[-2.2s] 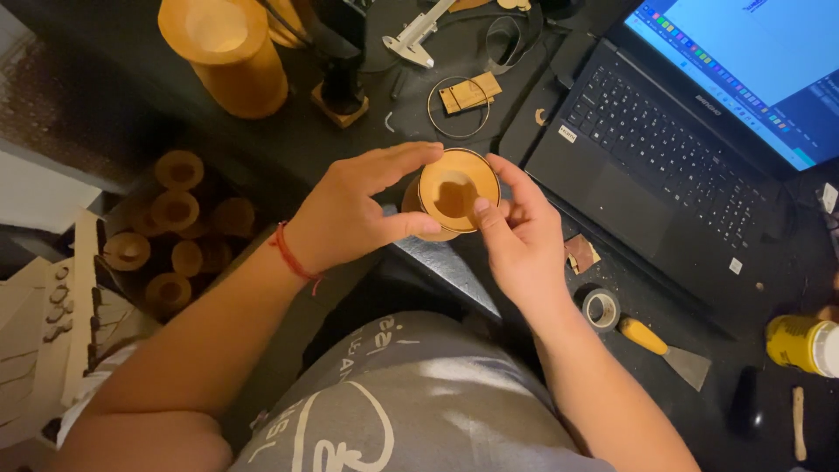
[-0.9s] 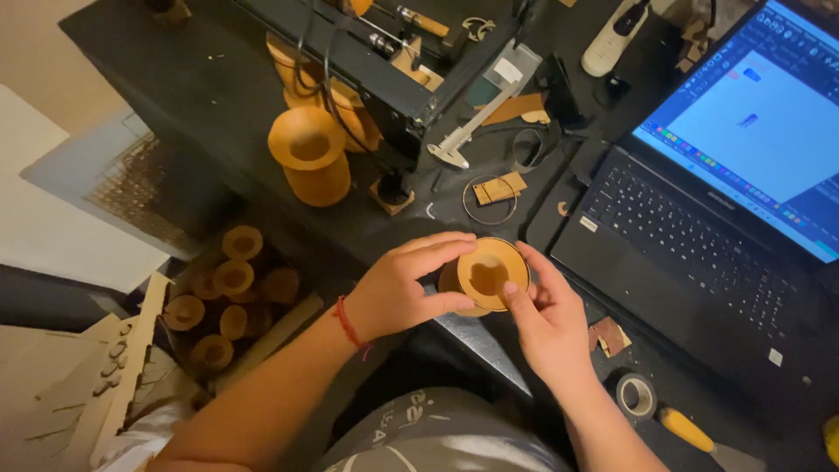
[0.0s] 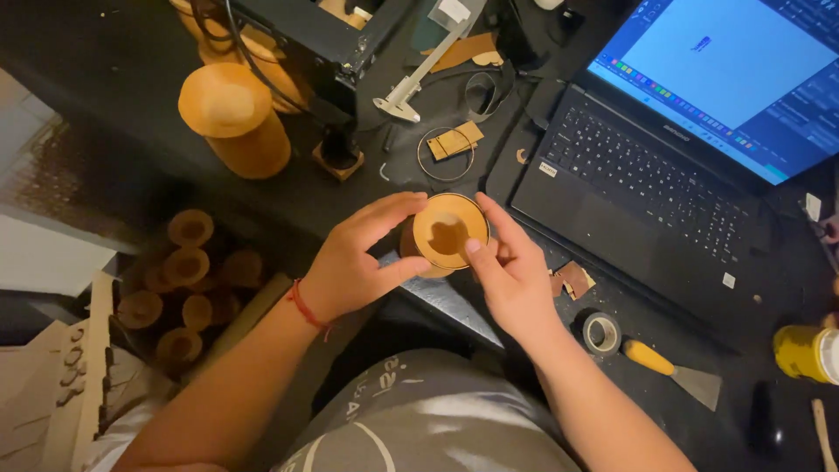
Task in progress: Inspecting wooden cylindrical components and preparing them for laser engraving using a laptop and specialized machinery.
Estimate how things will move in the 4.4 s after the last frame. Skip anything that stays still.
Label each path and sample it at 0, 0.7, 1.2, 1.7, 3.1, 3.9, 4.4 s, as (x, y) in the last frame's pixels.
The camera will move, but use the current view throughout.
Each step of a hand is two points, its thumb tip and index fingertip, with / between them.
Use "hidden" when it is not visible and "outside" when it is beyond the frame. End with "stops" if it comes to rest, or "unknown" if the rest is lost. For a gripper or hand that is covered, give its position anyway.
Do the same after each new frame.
thin metal ring: (451, 231) (452, 230) (452, 230) (453, 230) (452, 230) (466, 211) (494, 161)
left hand: (430, 264)/(424, 201) (429, 261)/(416, 189) (422, 257)/(412, 196) (422, 255)/(419, 205) (423, 254)/(420, 207) (461, 223)/(464, 193) (438, 181)/(441, 156)
right hand: (473, 247)/(479, 202) (481, 267)/(487, 211) (486, 260)/(485, 214) (488, 259)/(486, 211) (486, 260)/(488, 211) (514, 243)/(507, 207) (517, 184)/(515, 179)

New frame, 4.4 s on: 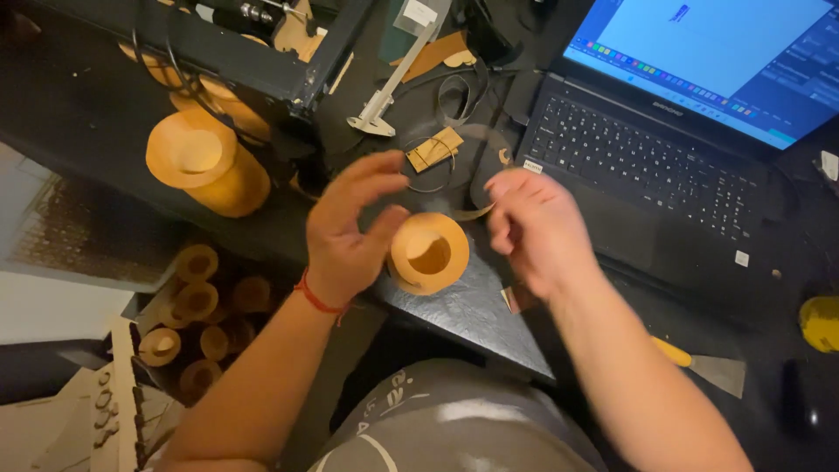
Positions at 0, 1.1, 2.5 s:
thin metal ring: (469, 170) (457, 127) (457, 127)
thin metal ring: (427, 165) (416, 164) (411, 160)
left hand: (404, 205)/(405, 180) (403, 192)/(410, 188) (393, 178)/(393, 177)
right hand: (495, 192)/(492, 187) (528, 186)/(519, 161) (600, 248)/(626, 234)

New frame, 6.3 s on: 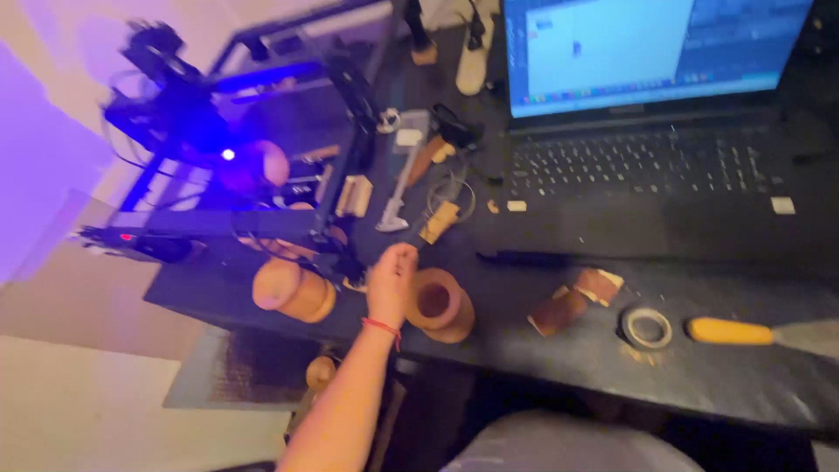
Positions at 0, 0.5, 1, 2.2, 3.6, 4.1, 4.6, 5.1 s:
open wooden cup with flared rim: (439, 304) (439, 304) (439, 304) (455, 305) (491, 323) stops
thin metal ring: hidden (418, 244) (441, 300) (449, 303) (484, 323) stops
left hand: (414, 256)/(414, 253) (409, 254)/(410, 251) (433, 342)/(431, 341) (423, 301)/(426, 298) (488, 359)/(447, 302) stops

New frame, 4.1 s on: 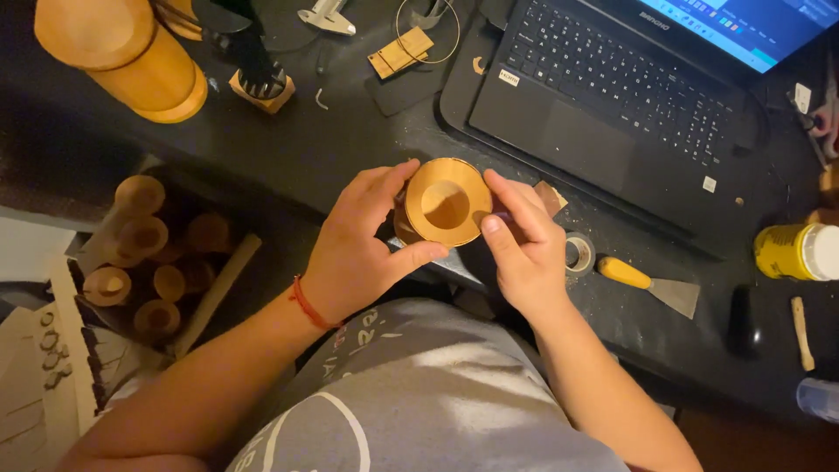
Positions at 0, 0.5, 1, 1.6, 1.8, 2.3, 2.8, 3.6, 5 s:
left hand: (447, 248)/(415, 161) (448, 247)/(415, 160) (449, 247)/(417, 163) (448, 251)/(420, 165) (444, 252)/(420, 164) (446, 250)/(419, 163) (443, 249)/(420, 161) (442, 249)/(421, 162) (441, 255)/(443, 157)
right hand: (489, 218)/(496, 173) (483, 217)/(491, 174) (485, 206)/(490, 168) (476, 205)/(485, 170) (473, 207)/(484, 169) (476, 239)/(490, 172) (471, 243)/(490, 169) stops

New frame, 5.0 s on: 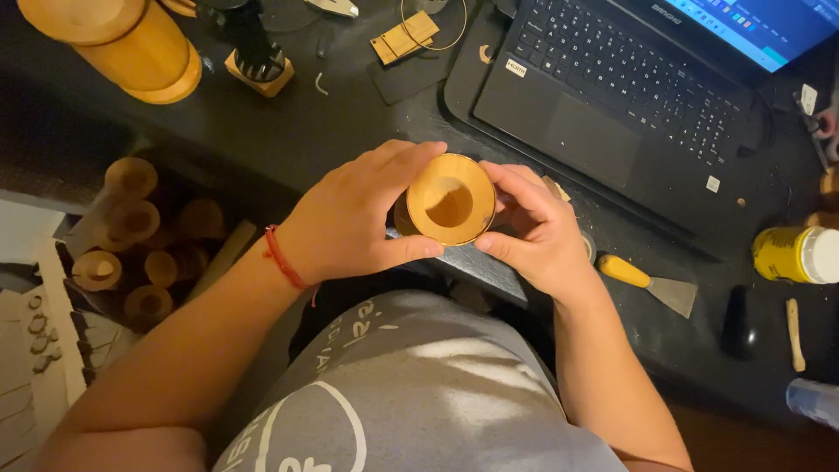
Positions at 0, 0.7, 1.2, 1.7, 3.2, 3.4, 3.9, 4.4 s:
open wooden cup with flared rim: (447, 201) (445, 202) (445, 203) (447, 203) (448, 205) (449, 205) (466, 197) (466, 197)
thin metal ring: (451, 199) (449, 201) (447, 201) (449, 202) (451, 204) (453, 204) (477, 193) (477, 193)
left hand: (440, 251)/(445, 150) (444, 253)/(446, 147) (445, 257)/(450, 151) (445, 259)/(450, 148) (446, 258)/(461, 152) (445, 258)/(461, 142) (422, 266)/(422, 123) (428, 272)/(398, 160)
right hand: (473, 242)/(487, 167) (474, 243)/(487, 167) (473, 243)/(487, 168) (472, 244)/(487, 168) (469, 246)/(476, 167) (468, 248)/(475, 165) (498, 258)/(509, 172) (513, 336)/(510, 305)

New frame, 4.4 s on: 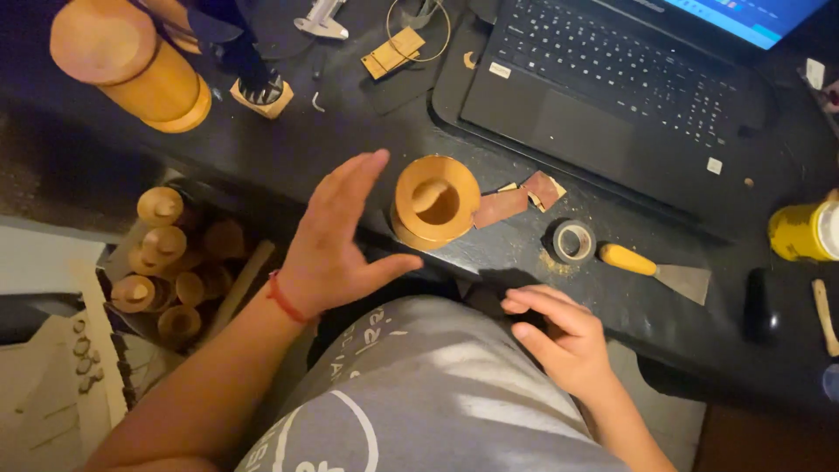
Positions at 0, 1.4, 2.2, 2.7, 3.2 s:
open wooden cup with flared rim: (434, 203) (434, 203) (424, 136) (406, 173) (403, 171)
left hand: (421, 266)/(384, 161) (436, 73)/outside (422, 171)/(356, 76) (376, 210)/(399, 124) (380, 209)/(371, 113)
right hand: (515, 327)/(510, 297) (540, 358)/(526, 331) (540, 353)/(524, 326) (539, 357)/(525, 330) (530, 355)/(516, 328)

